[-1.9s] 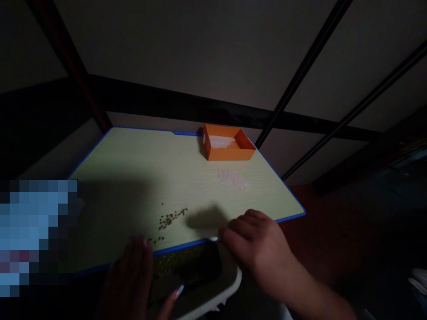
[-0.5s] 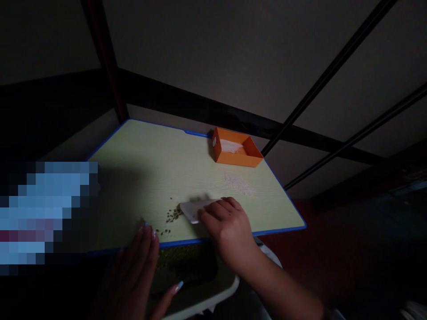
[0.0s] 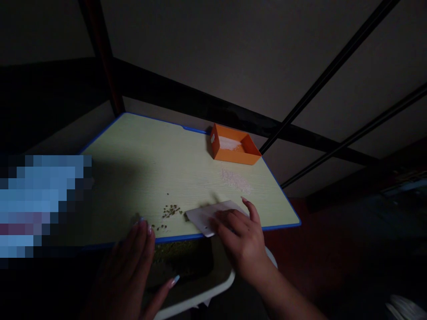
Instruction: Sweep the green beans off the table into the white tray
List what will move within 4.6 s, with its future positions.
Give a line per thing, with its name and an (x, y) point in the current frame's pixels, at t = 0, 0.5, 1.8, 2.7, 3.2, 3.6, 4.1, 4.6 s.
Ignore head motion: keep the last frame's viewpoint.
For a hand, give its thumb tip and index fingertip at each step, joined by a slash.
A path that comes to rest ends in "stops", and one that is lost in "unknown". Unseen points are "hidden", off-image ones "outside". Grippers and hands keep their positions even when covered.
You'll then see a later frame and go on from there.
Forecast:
white paper card: (208, 217) (227, 222) (208, 221) (202, 227) (200, 224) stops
right hand: (220, 226)/(210, 225) (244, 228)/(233, 230) (223, 225)/(213, 225) (216, 234)/(207, 231) (213, 229)/(205, 226) (216, 224)/(206, 222) (218, 222)/(207, 221) (217, 228)/(206, 224)

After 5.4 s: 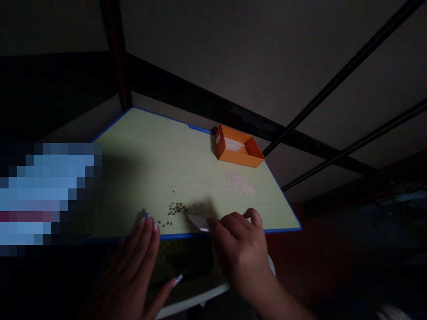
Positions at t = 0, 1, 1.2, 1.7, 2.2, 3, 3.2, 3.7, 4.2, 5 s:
white paper card: (199, 221) (213, 219) (243, 200) (215, 211) (202, 214) (198, 215) (198, 216) (198, 214) (199, 215) (226, 224)
left hand: (172, 278)/(161, 234) (173, 278)/(161, 233) (172, 277)/(161, 233) (169, 275)/(161, 233) (167, 277)/(159, 234) (162, 273)/(160, 235) (164, 271)/(160, 234) (166, 270)/(160, 232) (171, 275)/(161, 232) (172, 283)/(159, 232)
right hand: (215, 227)/(205, 223) (231, 220)/(221, 222) (252, 191)/(244, 184) (217, 195)/(218, 198) (200, 197)/(199, 198) (192, 196)/(188, 182) (192, 195)/(187, 182) (192, 194)/(188, 182) (193, 193)/(189, 184) (235, 206)/(236, 209)

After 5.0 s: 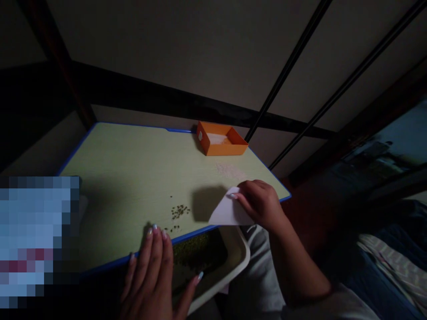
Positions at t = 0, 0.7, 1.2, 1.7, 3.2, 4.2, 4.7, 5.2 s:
white paper card: (229, 211) (212, 228) (199, 207) (203, 173) (199, 211) (219, 209) (216, 207) (218, 212)
scattered green beans: (179, 212) (179, 212) (180, 209) (179, 209) (173, 227) (190, 215) stops
left hand: (194, 280)/(168, 239) (191, 277)/(168, 239) (186, 271)/(167, 236) unknown
right hand: (233, 193)/(234, 196) (218, 237)/(217, 242) (199, 220)/(203, 224) (205, 173)/(208, 176) (209, 216)/(209, 219) (229, 209)/(225, 213) (226, 210)/(222, 213) (231, 218)/(226, 222)

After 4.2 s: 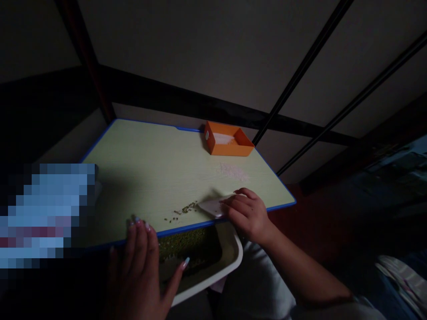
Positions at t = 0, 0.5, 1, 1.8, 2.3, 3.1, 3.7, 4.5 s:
white paper card: (215, 205) (212, 203) (213, 208) (211, 204) (209, 205) (228, 197) (213, 201) (211, 206)
right hand: (224, 207)/(220, 210) (222, 207)/(218, 209) (225, 215)/(220, 218) (221, 210)/(216, 212) (220, 210)/(214, 213) (238, 195)/(237, 199) (211, 182)/(215, 185) (207, 186)/(211, 191)

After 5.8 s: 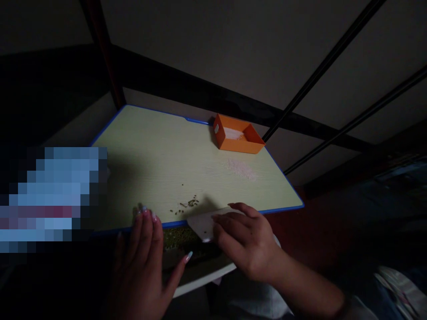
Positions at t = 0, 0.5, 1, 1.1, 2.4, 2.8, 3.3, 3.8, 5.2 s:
white paper card: (206, 225) (213, 196) (235, 179) (228, 175) (227, 201) (226, 201) (223, 198) (222, 194) (221, 208)
scattered green beans: (189, 204) (190, 191) stops
right hand: (220, 232)/(213, 235) (222, 204)/(217, 203) (238, 179)/(240, 187) (230, 176)/(234, 183) (238, 204)/(235, 206) (237, 205)/(234, 205) (233, 203)/(231, 204) (232, 199)/(229, 201) (234, 216)/(227, 214)

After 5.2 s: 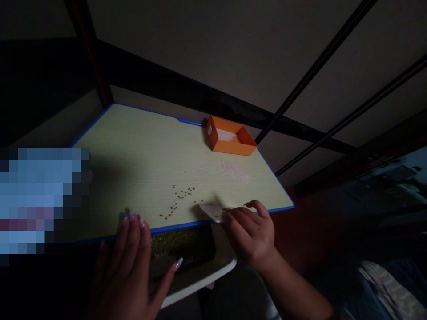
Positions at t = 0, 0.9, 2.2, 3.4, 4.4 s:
white paper card: (213, 212) (217, 216) (229, 222) (224, 221) (218, 215)
right hand: (227, 220)/(219, 218) (231, 225)/(223, 221) (242, 235)/(234, 231) (236, 231)/(228, 231) (230, 223)/(223, 223)

